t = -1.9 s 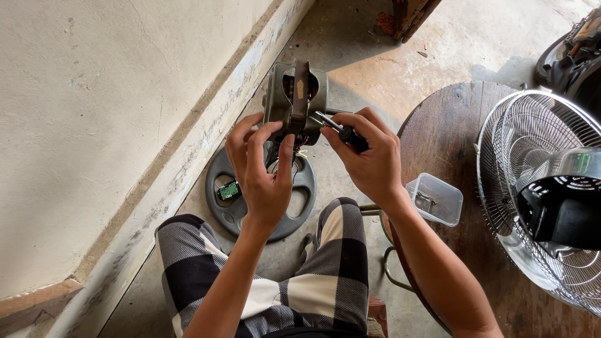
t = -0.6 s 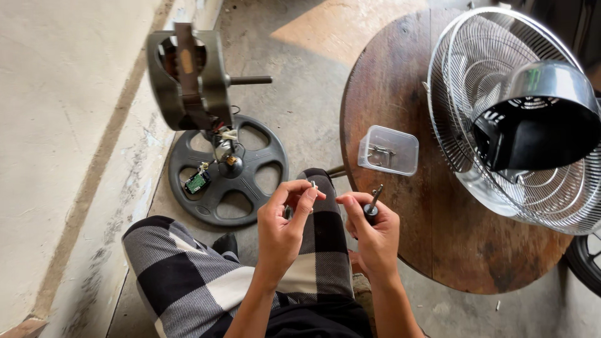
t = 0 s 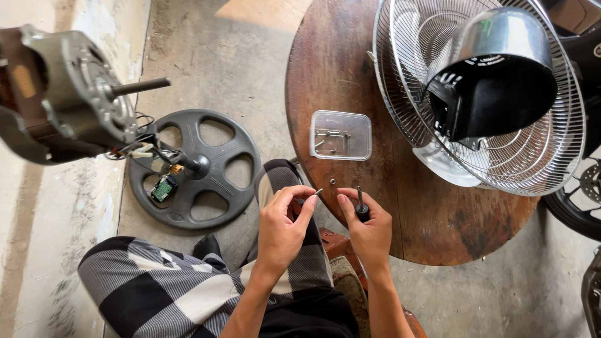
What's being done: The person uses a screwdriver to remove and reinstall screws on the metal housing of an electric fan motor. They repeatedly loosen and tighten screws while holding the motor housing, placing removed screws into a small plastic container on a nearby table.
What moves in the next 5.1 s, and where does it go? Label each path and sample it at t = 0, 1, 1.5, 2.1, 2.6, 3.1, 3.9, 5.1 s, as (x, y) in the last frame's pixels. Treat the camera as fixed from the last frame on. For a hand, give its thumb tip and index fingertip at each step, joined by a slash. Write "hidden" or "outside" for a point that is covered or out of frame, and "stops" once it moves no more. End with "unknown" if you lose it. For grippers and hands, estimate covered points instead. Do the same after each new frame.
black-handled screwdriver: (362, 207) (344, 191) (353, 196) (356, 206) (345, 215) (325, 223) (280, 249) (275, 245)
long silver screw: (317, 192) (320, 187) (318, 194) (316, 205) (307, 221) (277, 233) (229, 252) (238, 262)
small metal nut: (332, 182) (332, 186) (332, 188) (333, 198) (322, 207) (298, 220) (244, 246) (251, 256)
left hand: (315, 198)/(313, 193) (316, 194)/(314, 186) (323, 201)/(327, 184) (317, 210)/(316, 194) (307, 222)/(302, 212) (272, 239)/(267, 232) (224, 267)/(206, 262) (227, 275)/(215, 272)
right hand: (342, 196)/(341, 190) (330, 185)/(336, 179) (335, 193)/(336, 188) (338, 203)/(338, 196) (328, 214)/(326, 208) (306, 225)/(307, 220) (250, 249)/(247, 238) (253, 243)/(258, 257)

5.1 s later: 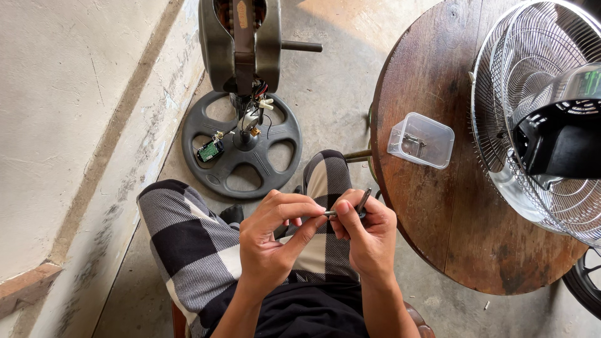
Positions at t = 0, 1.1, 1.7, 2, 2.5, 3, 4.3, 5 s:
left hand: (321, 220)/(318, 211) (316, 217)/(312, 203) (317, 222)/(301, 190) (319, 223)/(304, 203) (312, 219)/(292, 200) (315, 208)/(303, 190) (318, 212)/(307, 191) (321, 216)/(308, 196)
right hand: (342, 202)/(339, 217) (332, 212)/(334, 203) (337, 210)/(337, 201) (342, 207)/(336, 205) (328, 213)/(332, 198) (333, 213)/(339, 200) (335, 212)/(341, 201) (338, 212)/(342, 204)

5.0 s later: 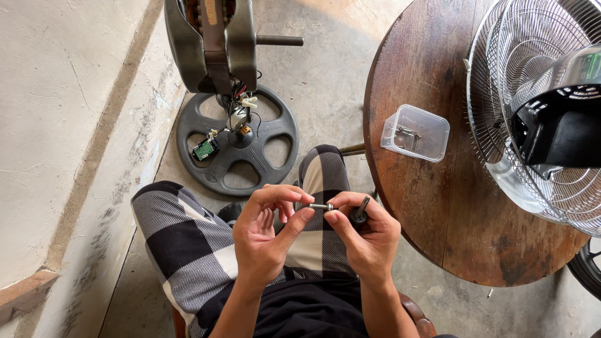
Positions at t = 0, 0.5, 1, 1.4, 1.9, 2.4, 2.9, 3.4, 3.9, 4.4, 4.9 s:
black-handled screwdriver: (359, 214) (360, 216) (364, 217) (374, 217) (410, 209) (436, 188) (449, 171) (451, 167) (445, 168) (422, 175) (359, 160)
long silver screw: (320, 207) (322, 208) (325, 208) (338, 206) (379, 191) (418, 161) (422, 140) (416, 136) (411, 132) (411, 132) hidden
small metal nut: (330, 207) (331, 208) (335, 208) (347, 205) (390, 190) (431, 156) hidden hidden hidden hidden hidden
left hand: (312, 217)/(296, 198) (312, 219)/(298, 202) (319, 220)/(308, 201) (328, 213)/(322, 199) (381, 195)/(382, 179) (411, 162)/(418, 148) (419, 135)/(427, 122) (415, 139)/(422, 124) (419, 132)/(423, 116) (369, 135)/(371, 122) (292, 126)/(281, 112)
right hand: (330, 212)/(334, 203) (330, 214)/(336, 205) (335, 214)/(339, 205) (347, 210)/(352, 200) (386, 198)/(390, 187) (419, 175)/(418, 165) (435, 156)/(435, 151) (437, 153)/(439, 149) (432, 154)/(434, 150) (407, 160)/(409, 154) (338, 149)/(343, 140)

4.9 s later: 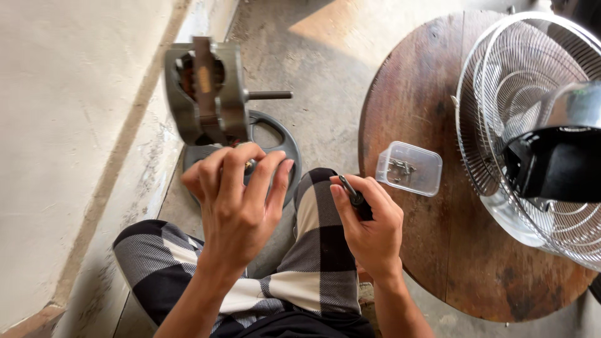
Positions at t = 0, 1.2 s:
black-handled screwdriver: (356, 197) (293, 128)
fan motor with metal housing: (207, 92) (227, 89)
left hand: (290, 169)/(278, 158) (235, 135)/(202, 99)
right hand: (335, 187)/(339, 177) (271, 119)/(274, 116)

